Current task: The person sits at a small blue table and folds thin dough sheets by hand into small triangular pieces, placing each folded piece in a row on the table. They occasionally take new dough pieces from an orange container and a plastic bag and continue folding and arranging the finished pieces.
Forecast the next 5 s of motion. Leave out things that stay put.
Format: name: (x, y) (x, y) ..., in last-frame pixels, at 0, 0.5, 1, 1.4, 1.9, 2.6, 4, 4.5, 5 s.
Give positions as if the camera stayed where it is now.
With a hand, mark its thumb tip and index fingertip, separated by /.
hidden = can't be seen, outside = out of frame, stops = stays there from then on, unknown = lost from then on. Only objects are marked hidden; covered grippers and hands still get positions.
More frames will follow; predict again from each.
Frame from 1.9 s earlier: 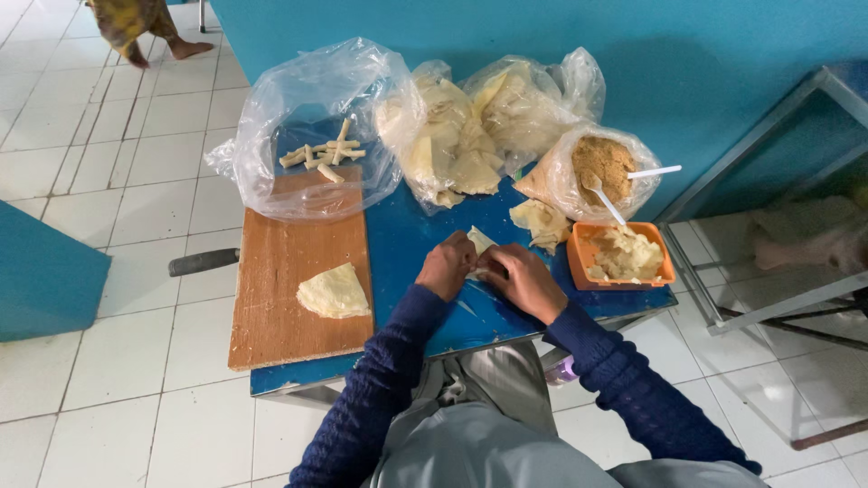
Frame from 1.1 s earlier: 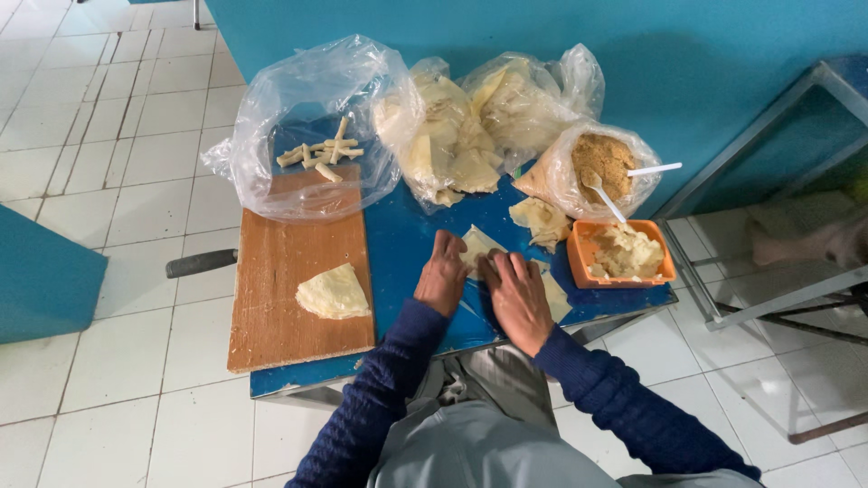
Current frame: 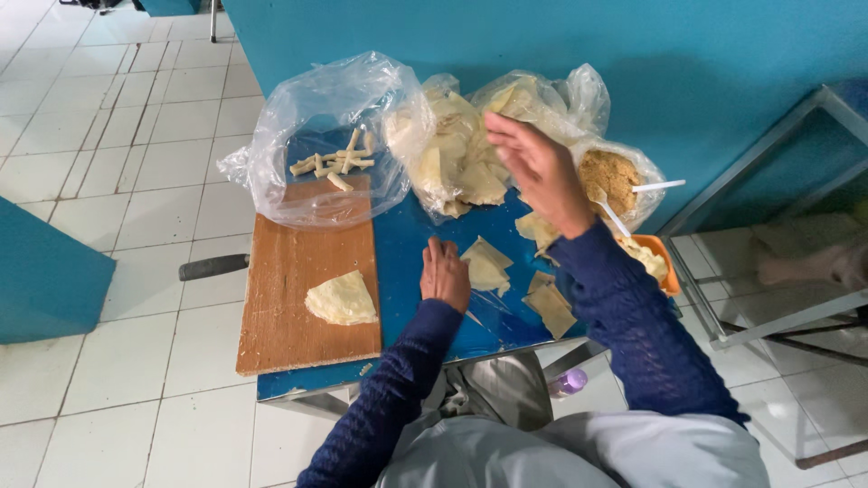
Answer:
small white plastic spoon: (612, 216) (607, 213) (614, 225) (623, 215) (487, 301) (476, 321) (609, 215) stops
thin dough wrapper: (484, 267) (484, 267) (492, 268) (502, 268) (460, 305) (456, 308) (459, 305) (454, 316) (455, 315)
left hand: (467, 258)/(457, 245) (469, 253)/(457, 242) (471, 264)/(473, 245) (493, 242)/(485, 238) (437, 299)/(434, 287) (437, 325)/(428, 294) (443, 323)/(441, 302) (448, 335)/(448, 318) (449, 313)/(450, 313)
right hand: (498, 146)/(491, 111) (612, 221)/(620, 208) (629, 227)/(621, 221) (638, 222)/(630, 215) (510, 304)/(501, 298) (506, 338)/(490, 320) (482, 341)/(486, 321) (466, 328)/(467, 319) (466, 318)/(460, 309)

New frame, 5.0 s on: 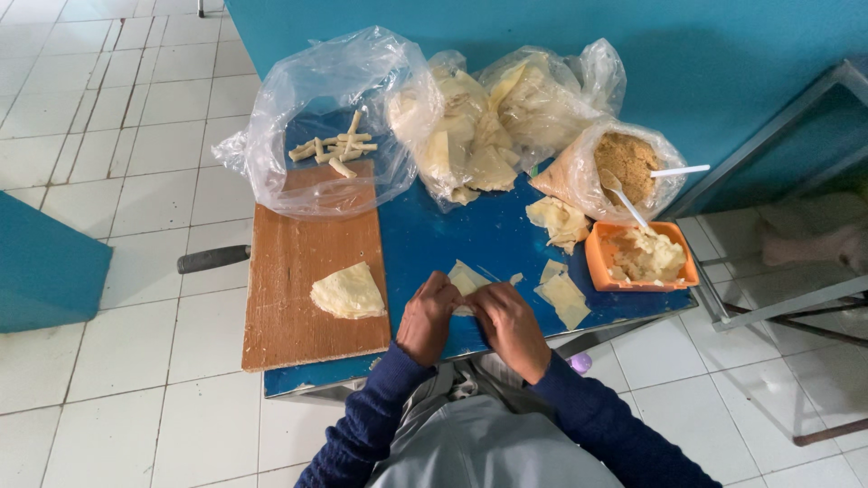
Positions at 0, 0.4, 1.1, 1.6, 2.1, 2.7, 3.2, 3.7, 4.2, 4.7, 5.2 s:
thin dough wrapper: (462, 304) (462, 302) (462, 300) (478, 262) (393, 140) (376, 145) (364, 149) (422, 268) (460, 314) stops
left hand: (456, 302)/(457, 302) (458, 303)/(458, 303) (450, 307)/(453, 301) (462, 330)/(465, 302) (462, 320)/(472, 303) (477, 323)/(473, 313) (379, 324)/(376, 317) (415, 296)/(405, 258) (459, 323)/(460, 311) (467, 323)/(466, 309) (472, 327)/(472, 310)
right hand: (473, 308)/(468, 298) (469, 308)/(470, 298) (480, 316)/(468, 295) (487, 289)/(459, 247) (452, 167)/(449, 131) (450, 177)/(447, 173) (351, 126)/(354, 126) (432, 265)/(425, 256) (621, 293)/(628, 268) (594, 295)/(604, 278) (480, 337)/(485, 319)

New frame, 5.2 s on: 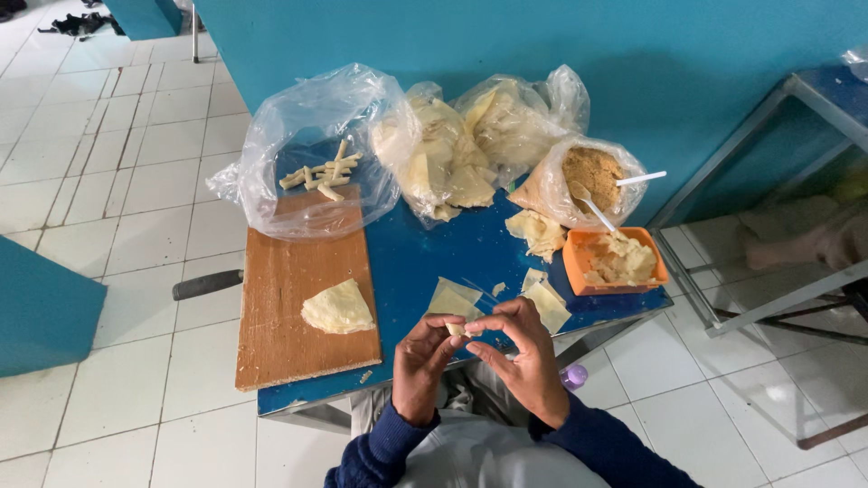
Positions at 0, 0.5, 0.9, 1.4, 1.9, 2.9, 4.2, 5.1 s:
small white plastic spoon: (594, 209) (594, 209) (594, 209) (603, 203) (610, 199) (598, 218) (476, 311) (594, 195)
thin dough wrapper: (456, 329) (461, 338) (415, 236) (367, 197) (313, 153) stops
left hand: (461, 339)/(461, 322) (462, 346)/(465, 335) (429, 332)/(427, 306) (442, 324)/(428, 302) (438, 326)/(425, 315) (430, 321)/(426, 308) (437, 323)/(430, 305) (427, 317)/(428, 306)
right hand: (468, 347)/(472, 328) (471, 342)/(482, 323) (416, 229)/(416, 234) (562, 177)/(557, 166) (623, 204)/(621, 194) (613, 227)/(607, 214) (504, 319)/(488, 307) (602, 197)/(603, 187)

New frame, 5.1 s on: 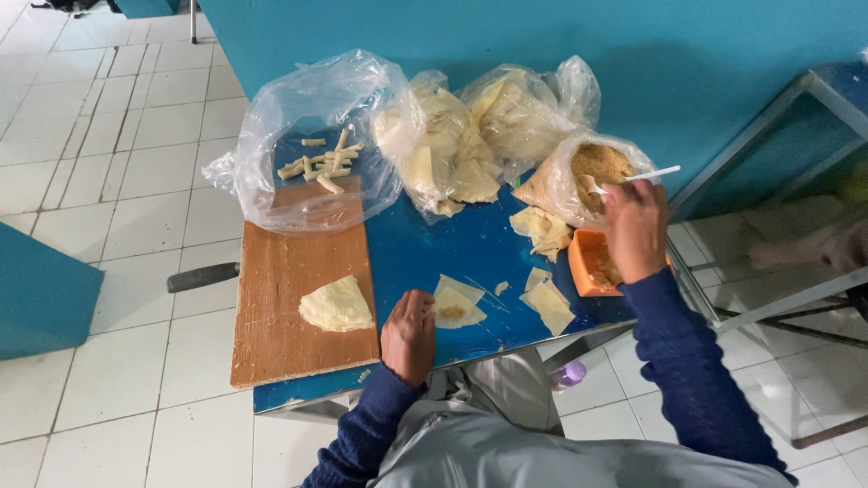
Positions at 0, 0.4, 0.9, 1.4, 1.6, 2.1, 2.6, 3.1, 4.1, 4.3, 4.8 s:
thin dough wrapper: (457, 304) (457, 305) (457, 307) (456, 309) (453, 300) (451, 308) (452, 303) (448, 304) (444, 287) (458, 273) (356, 167)
left hand: (427, 313)/(428, 302) (428, 313)/(429, 304) (444, 317)/(439, 301) (445, 316)/(445, 311) (439, 306)/(442, 307) (451, 312)/(447, 308) (443, 304)/(442, 301) (437, 309)/(442, 298) (456, 333)/(457, 302) (459, 329)/(459, 305) (459, 332)/(458, 312)
right hand: (609, 195)/(611, 185) (485, 321)/(490, 309) (479, 320)/(471, 310) (471, 306)/(468, 301) (465, 302)/(462, 296) (459, 310)/(457, 301) (457, 301)/(456, 297) (463, 306)/(455, 295) (455, 288)/(431, 256) (464, 279)/(452, 229) (467, 270)/(437, 261)

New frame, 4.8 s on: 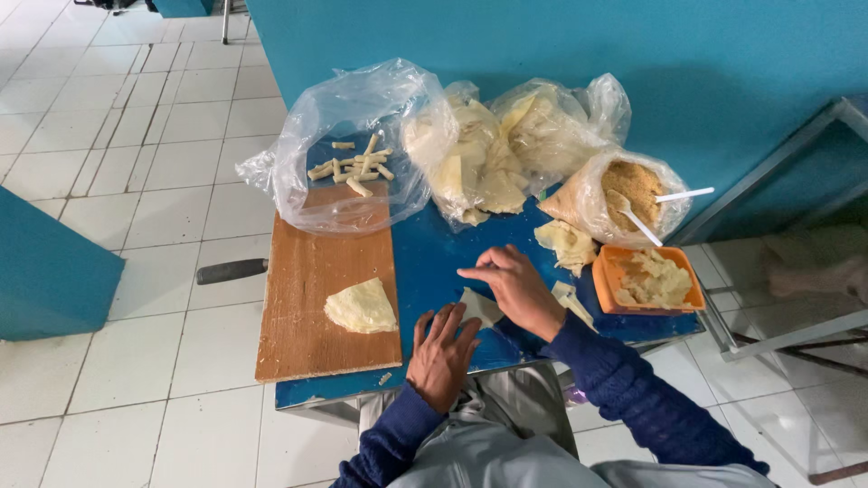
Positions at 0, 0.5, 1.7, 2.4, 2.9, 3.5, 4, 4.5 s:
small white plastic spoon: (633, 220) (633, 220) (635, 230) (636, 229) (530, 291) (492, 321) (646, 222) (633, 224)
left hand: (476, 341)/(476, 321) (474, 342)/(475, 316) (455, 318)/(453, 315) (447, 322)/(447, 308) (448, 326)/(446, 306) (453, 320)/(448, 302) (460, 340)/(456, 317) (456, 330)/(455, 315)
right hand: (488, 279)/(458, 268) (493, 311)/(468, 282) (653, 238)/(647, 230) (654, 236)/(647, 227) (554, 298)/(545, 287) (528, 331)/(507, 315) (663, 239)/(658, 224) (510, 342)/(506, 329)

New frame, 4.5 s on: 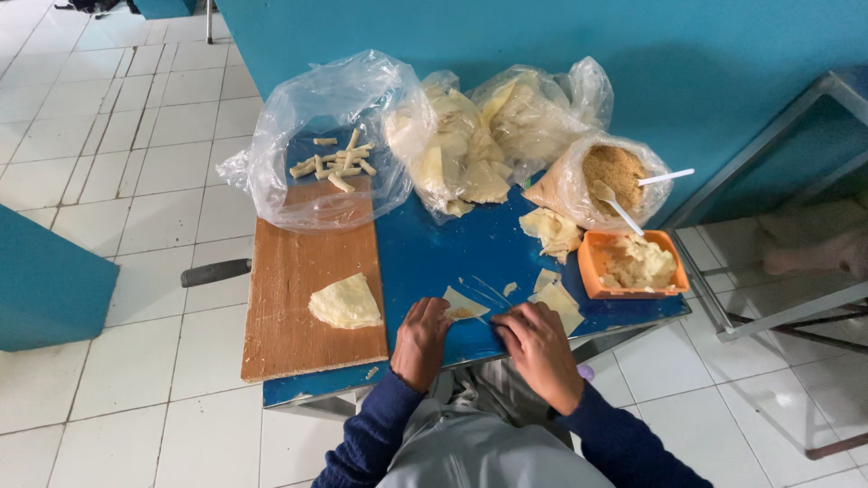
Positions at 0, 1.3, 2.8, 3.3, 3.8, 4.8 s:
thin dough wrapper: (462, 306) (454, 305) (453, 287) (435, 276) hidden hidden
thin dough wrapper: (560, 305) (560, 305) (560, 305) (560, 305) (560, 305) (498, 310)
left hand: (447, 322)/(444, 307) (458, 313)/(452, 310) (437, 309)/(446, 281) (422, 313)/(426, 271) (443, 305)/(440, 281) (486, 297)/(486, 284)
right hand: (500, 331)/(495, 319) (462, 312)/(464, 306) (481, 297)/(449, 262) (447, 280)/(436, 269) (540, 257)/(521, 242) (513, 300)/(497, 302)

